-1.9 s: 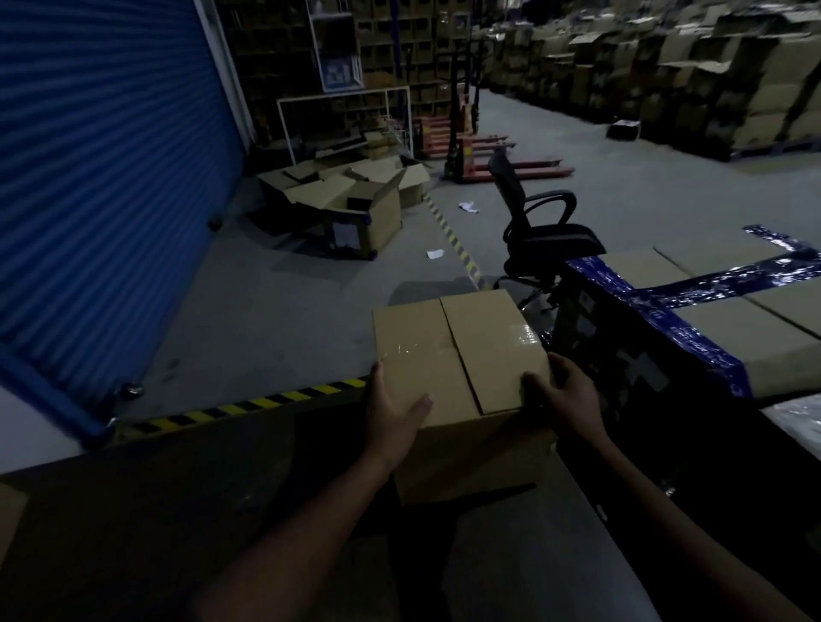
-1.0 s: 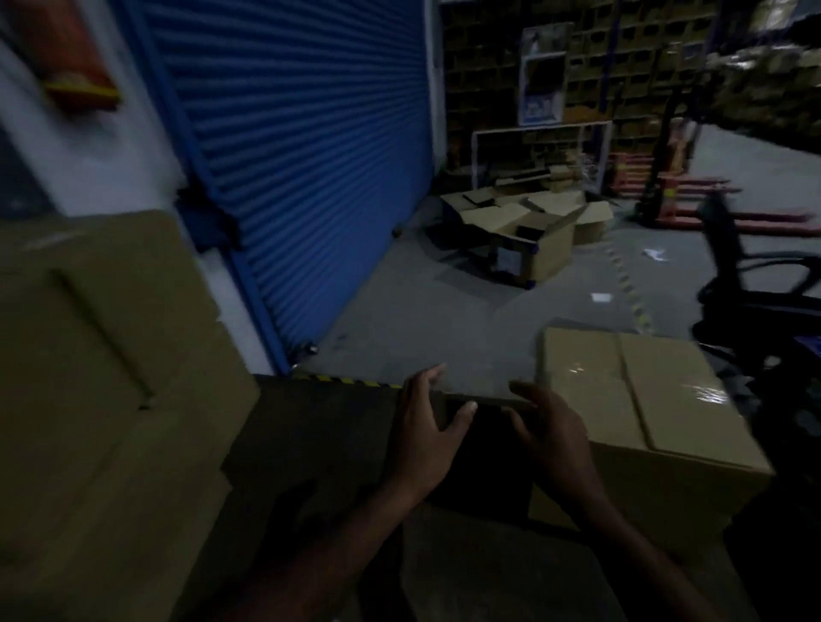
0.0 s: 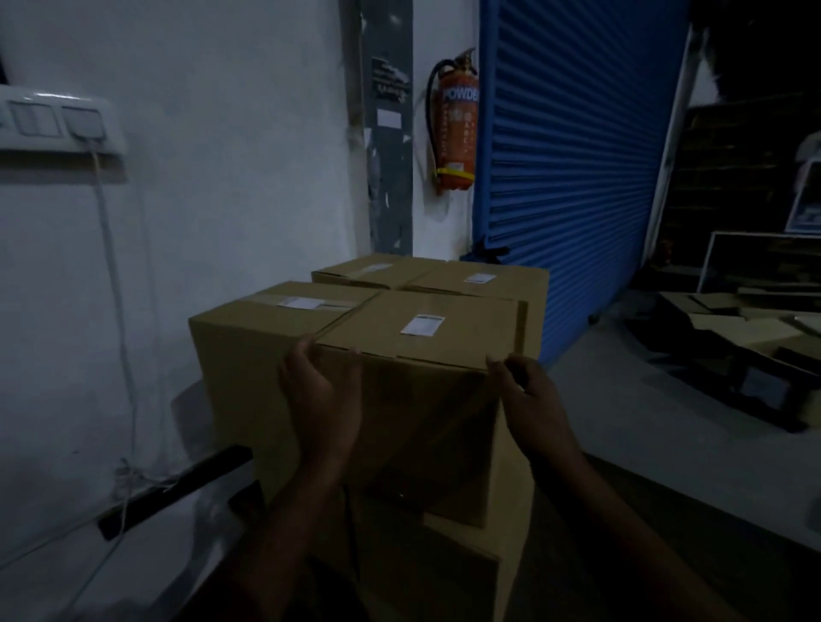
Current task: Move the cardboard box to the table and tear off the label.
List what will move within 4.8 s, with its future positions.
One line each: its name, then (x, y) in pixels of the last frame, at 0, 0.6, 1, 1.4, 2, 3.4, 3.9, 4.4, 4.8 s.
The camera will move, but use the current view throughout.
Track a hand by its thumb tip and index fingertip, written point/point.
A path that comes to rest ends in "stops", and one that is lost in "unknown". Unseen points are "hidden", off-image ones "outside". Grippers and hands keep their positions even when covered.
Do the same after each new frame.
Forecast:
brown cardboard box: (423, 391) (414, 397) (527, 415) outside outside outside outside outside outside
white barcode label: (422, 326) (422, 326) (542, 344) outside outside outside outside outside outside
left hand: (352, 349)/(314, 332) (343, 340)/(336, 358) (444, 355)/(413, 338) (726, 515)/(672, 469) outside outside outside outside outside
right hand: (494, 356)/(503, 352) (510, 355)/(496, 354) (674, 418)/(660, 392) outside outside outside outside outside outside

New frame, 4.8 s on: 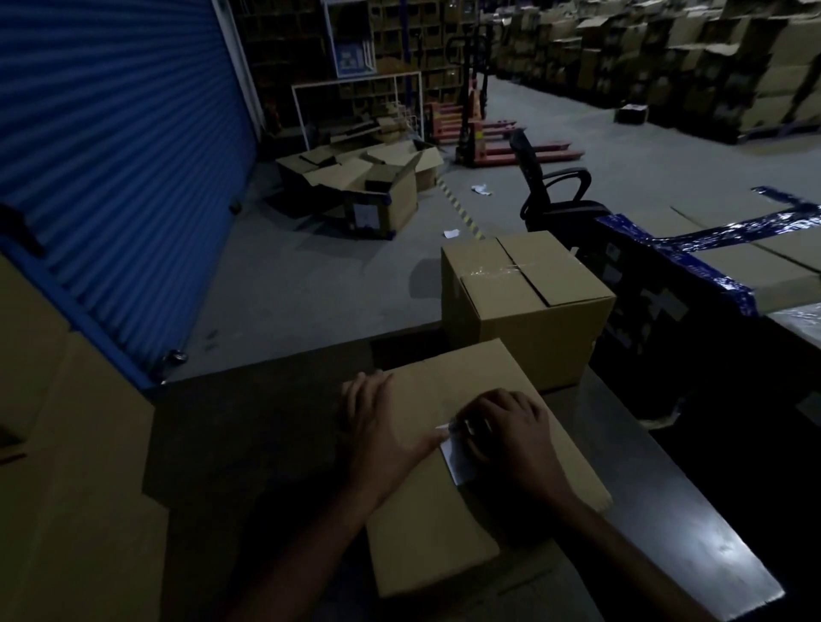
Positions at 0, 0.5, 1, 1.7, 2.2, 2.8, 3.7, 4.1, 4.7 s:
brown cardboard box: (475, 472) (461, 474) (469, 474) (456, 466) (455, 466) (454, 466) (455, 471) stops
white barcode label: (458, 453) (456, 453) (455, 442) (448, 435) (447, 436) (445, 433) (445, 439) stops
left hand: (451, 427)/(391, 368) (446, 430)/(398, 379) (447, 416)/(402, 357) (443, 434)/(386, 375) (441, 431)/(389, 379) (441, 431)/(390, 381) (428, 435)/(354, 380) (437, 427)/(360, 372) (437, 428)/(360, 372)
right hand: (463, 430)/(460, 422) (462, 429)/(467, 420) (454, 465)/(472, 437) (455, 439)/(453, 417) (449, 434)/(453, 412) (453, 429)/(450, 411) (459, 453)/(464, 424) (441, 441)/(451, 417) (455, 440)/(464, 422)

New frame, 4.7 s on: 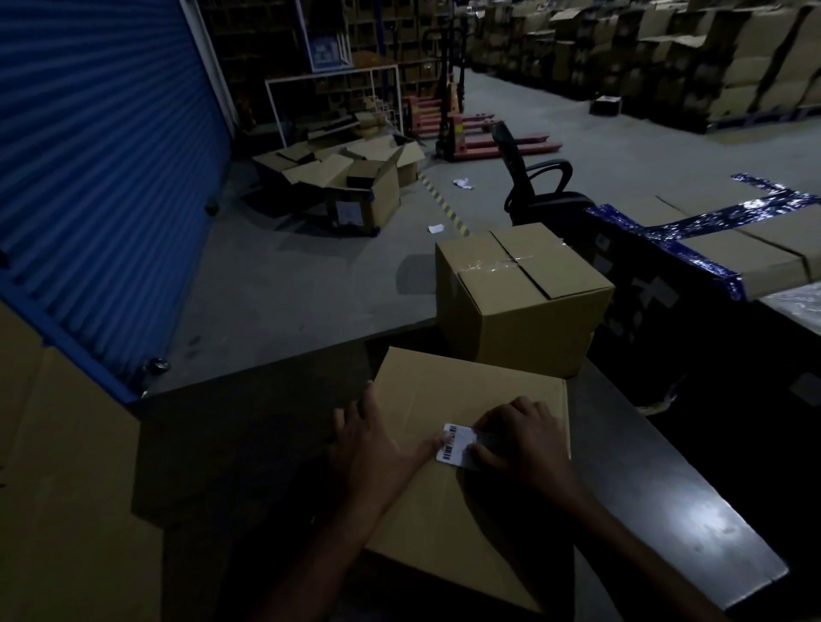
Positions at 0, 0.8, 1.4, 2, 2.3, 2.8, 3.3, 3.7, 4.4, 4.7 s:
brown cardboard box: (468, 477) (468, 477) (467, 477) (464, 479) (453, 489) (449, 483) (448, 484) (444, 479) stops
left hand: (449, 430)/(364, 375) (447, 431)/(364, 376) (449, 432)/(365, 375) (437, 435)/(354, 383) (416, 458)/(325, 404) (451, 444)/(391, 380) (450, 445)/(396, 386) stops
right hand: (468, 441)/(475, 422) (479, 444)/(486, 425) (483, 449)/(493, 428) (499, 459)/(510, 420) (503, 444)/(497, 408) (486, 440)/(486, 416) (484, 435)/(495, 414) (484, 436)/(490, 415) (492, 435)/(497, 414) (485, 459)/(501, 423)

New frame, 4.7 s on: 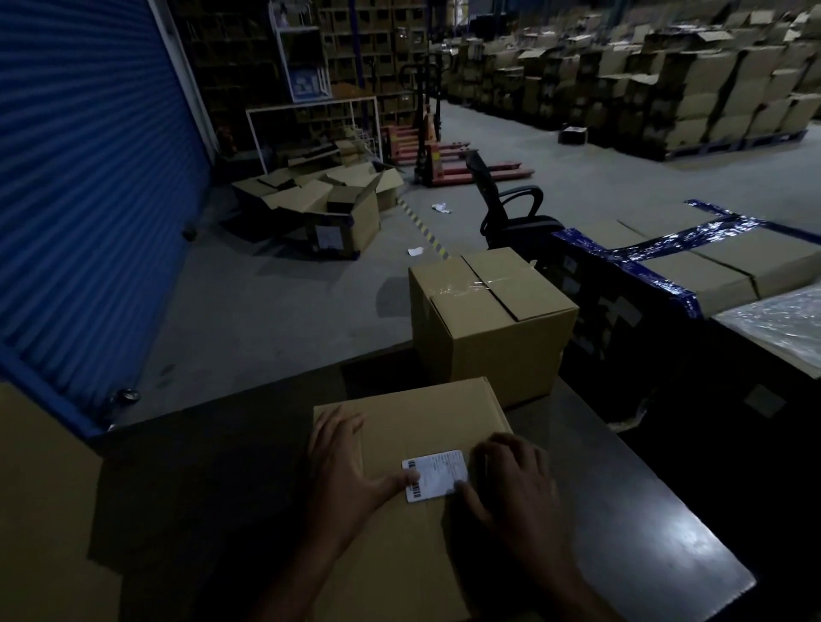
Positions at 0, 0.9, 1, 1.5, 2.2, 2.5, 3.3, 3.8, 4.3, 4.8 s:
left hand: (417, 474)/(365, 416) (437, 503)/(378, 437) (440, 506)/(379, 437) (439, 501)/(383, 450) (440, 501)/(381, 447) (441, 501)/(381, 442) (443, 504)/(384, 436) (442, 503)/(385, 439) (436, 499)/(383, 432) (436, 499)/(386, 431)
right hand: (453, 483)/(469, 446) (448, 446)/(441, 433) (444, 447)/(442, 433) (435, 450)/(445, 425) (430, 440)/(438, 421) (432, 440)/(435, 419) (441, 459)/(443, 446) (428, 447)/(436, 432) (415, 443)/(431, 443) (447, 457)/(453, 446)

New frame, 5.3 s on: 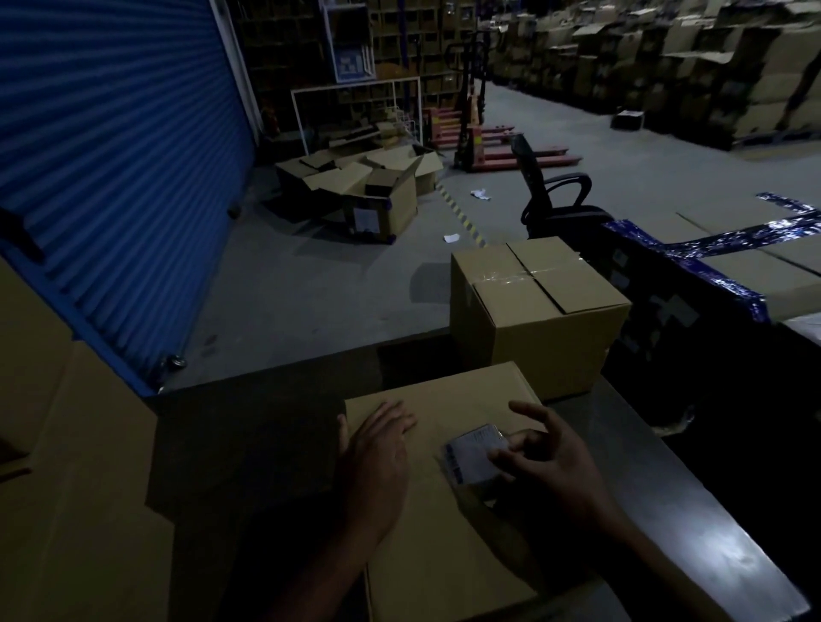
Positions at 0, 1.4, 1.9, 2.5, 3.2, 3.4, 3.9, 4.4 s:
brown cardboard box: (458, 494) (563, 560) (563, 560) (563, 560) (472, 506) (454, 497) (400, 417) (407, 339)
white barcode label: (473, 455) outside outside hidden hidden hidden hidden hidden
left hand: (397, 424)/(415, 414) outside outside outside (475, 520)/(463, 474) (431, 521)/(401, 470) (394, 445)/(368, 408) (400, 370)/(378, 327)
right hand: (495, 463)/(507, 405) outside outside outside (566, 499)/(577, 472) (549, 494)/(559, 465) (464, 406)/(472, 374) (438, 349)/(431, 327)

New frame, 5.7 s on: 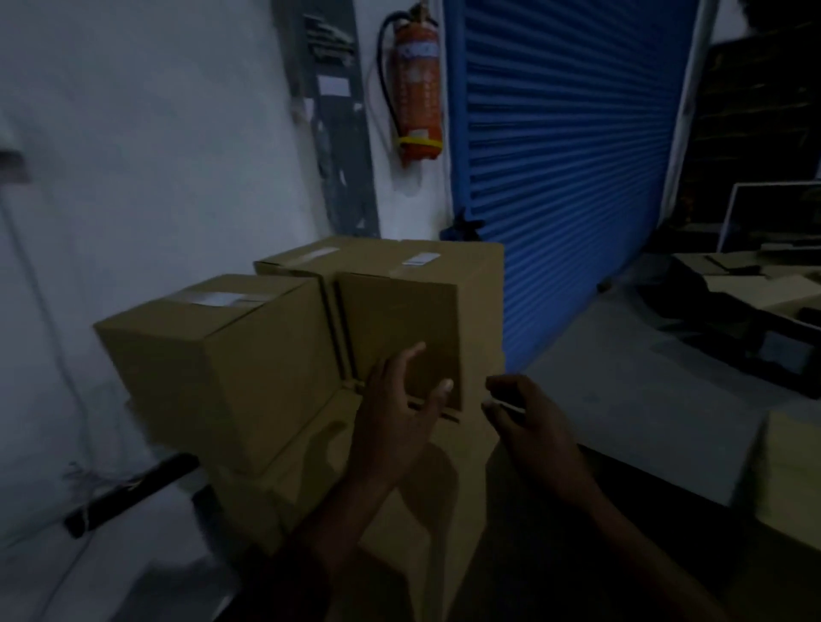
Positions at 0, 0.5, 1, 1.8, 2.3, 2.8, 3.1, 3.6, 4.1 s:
cardboard box with white label: (224, 365) (224, 365) (213, 364) (311, 413) outside outside outside outside outside
left hand: (450, 380)/(426, 342) (155, 312)/(139, 292) (125, 318)/(91, 312) (139, 359)/(139, 335) (534, 620)/(505, 529) outside outside outside outside
right hand: (485, 401)/(486, 379) (235, 343)/(253, 325) (180, 324)/(195, 318) (327, 417)/(383, 365) outside outside outside outside outside

